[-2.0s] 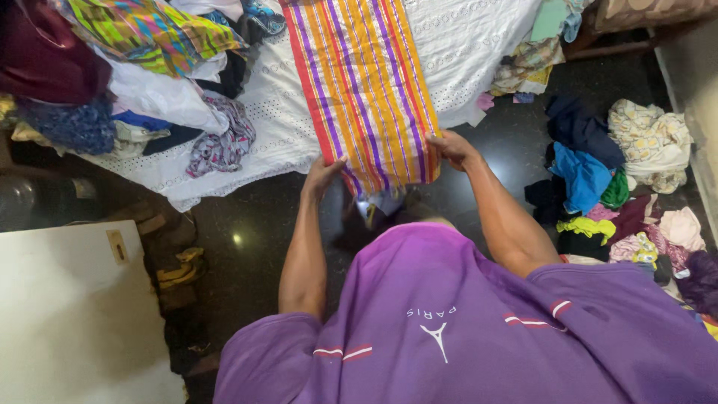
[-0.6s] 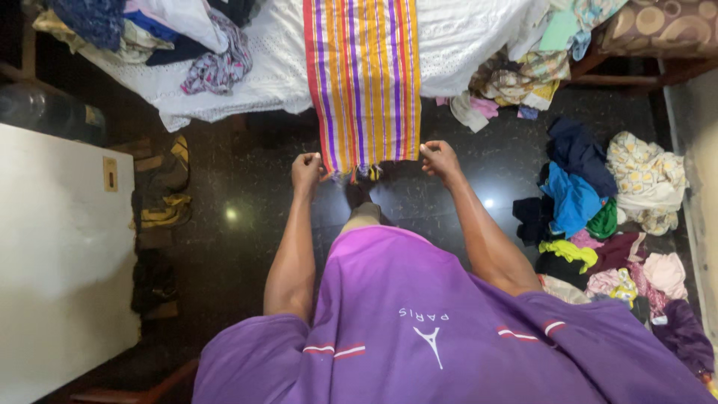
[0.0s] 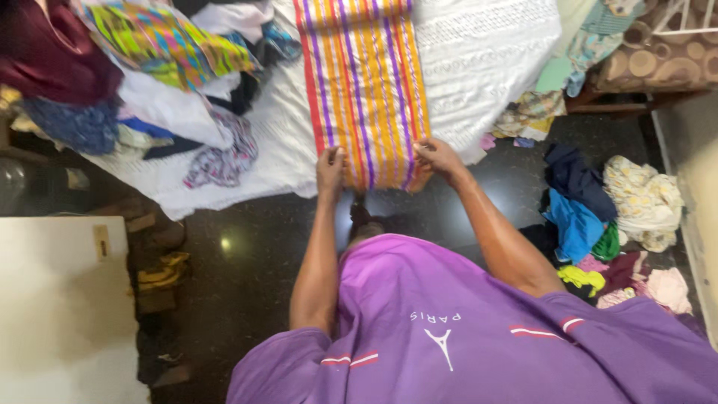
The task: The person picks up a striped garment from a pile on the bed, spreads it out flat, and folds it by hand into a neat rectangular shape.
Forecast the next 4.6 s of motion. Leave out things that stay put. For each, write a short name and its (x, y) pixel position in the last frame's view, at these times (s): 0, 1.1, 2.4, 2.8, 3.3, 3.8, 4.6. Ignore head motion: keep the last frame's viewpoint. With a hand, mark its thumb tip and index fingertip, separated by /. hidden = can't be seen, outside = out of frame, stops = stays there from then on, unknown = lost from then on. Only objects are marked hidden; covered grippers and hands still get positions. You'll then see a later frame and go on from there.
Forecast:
orange, purple and red striped cloth: (365, 84) (358, 76) (368, 93) (373, 100) (364, 96) (364, 100) (359, 114)
left hand: (341, 151)/(341, 147) (298, 0)/outside (310, 62)/(309, 46) (331, 104)/(336, 97) (362, 65)/(354, 44) (347, 54)/(316, 42) (306, 83)/(295, 86)
right hand: (415, 146)/(413, 147) outside (426, 50)/(435, 40) (442, 94)/(431, 82) (363, 57)/(374, 29) (378, 48)/(403, 25) (410, 64)/(420, 64)

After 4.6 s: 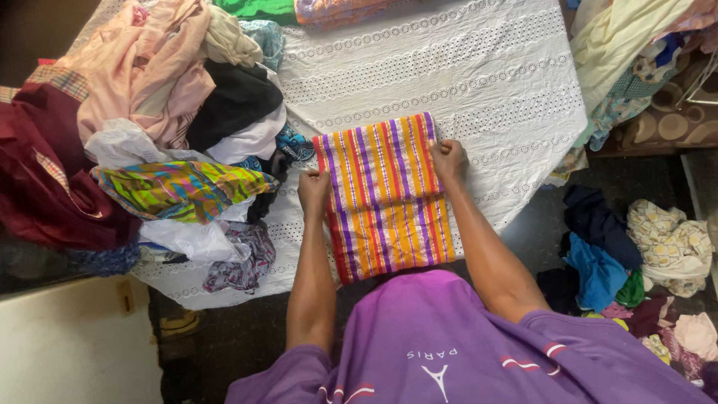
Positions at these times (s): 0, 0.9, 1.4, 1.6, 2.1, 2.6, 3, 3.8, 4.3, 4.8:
orange, purple and red striped cloth: (383, 198) (376, 147) (389, 185) (388, 185) (389, 186) (387, 189) (386, 190) (383, 190) (386, 196) (388, 198)
left hand: (326, 171)/(315, 173) (316, 86)/(309, 77) (330, 158)/(320, 139) (335, 180)/(336, 168) (378, 179)/(365, 157) (372, 146)/(347, 123) (361, 137)/(344, 114) (341, 129)/(340, 116) (344, 155)/(344, 144) (370, 237)/(367, 212)
right hand: (433, 144)/(443, 142) (426, 76)/(429, 67) (447, 130)/(446, 117) (451, 160)/(444, 137) (423, 154)/(429, 130) (388, 139)/(397, 112) (401, 119)/(394, 105) (395, 124)/(395, 107) (416, 140)/(413, 127) (435, 216)/(421, 199)

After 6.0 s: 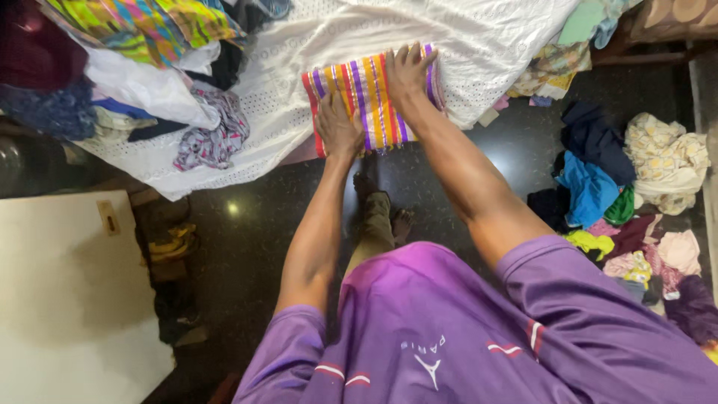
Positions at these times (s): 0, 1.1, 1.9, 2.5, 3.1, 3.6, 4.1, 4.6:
orange, purple and red striped cloth: (372, 103) (372, 108) (356, 123) (354, 117) (385, 64) outside outside outside
left hand: (359, 109)/(337, 89) (330, 120)/(305, 102) (506, 173)/(499, 166) (520, 189)/(522, 170) (355, 43)/(359, 57) (311, 6)/outside outside outside
right hand: (395, 95)/(390, 46) (404, 106)/(421, 81) (397, 108)/(406, 69) (387, 104)/(386, 80) (407, 46)/outside outside outside outside

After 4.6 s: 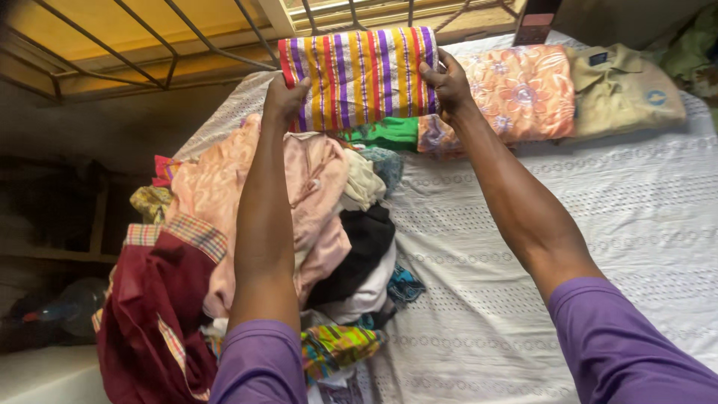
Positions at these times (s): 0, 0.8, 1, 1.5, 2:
orange, purple and red striped cloth: (359, 79) (366, 97) (365, 94) (365, 94) hidden
left hand: (310, 81)/(306, 82) (341, 124)/(324, 108) (373, 128)/(367, 115) (457, 267)/(459, 253) (444, 369)/(449, 344)
right hand: (421, 65)/(421, 48) (414, 131)/(426, 102) (423, 158)/(434, 128) (451, 286)/(458, 258) (461, 363)/(468, 326)

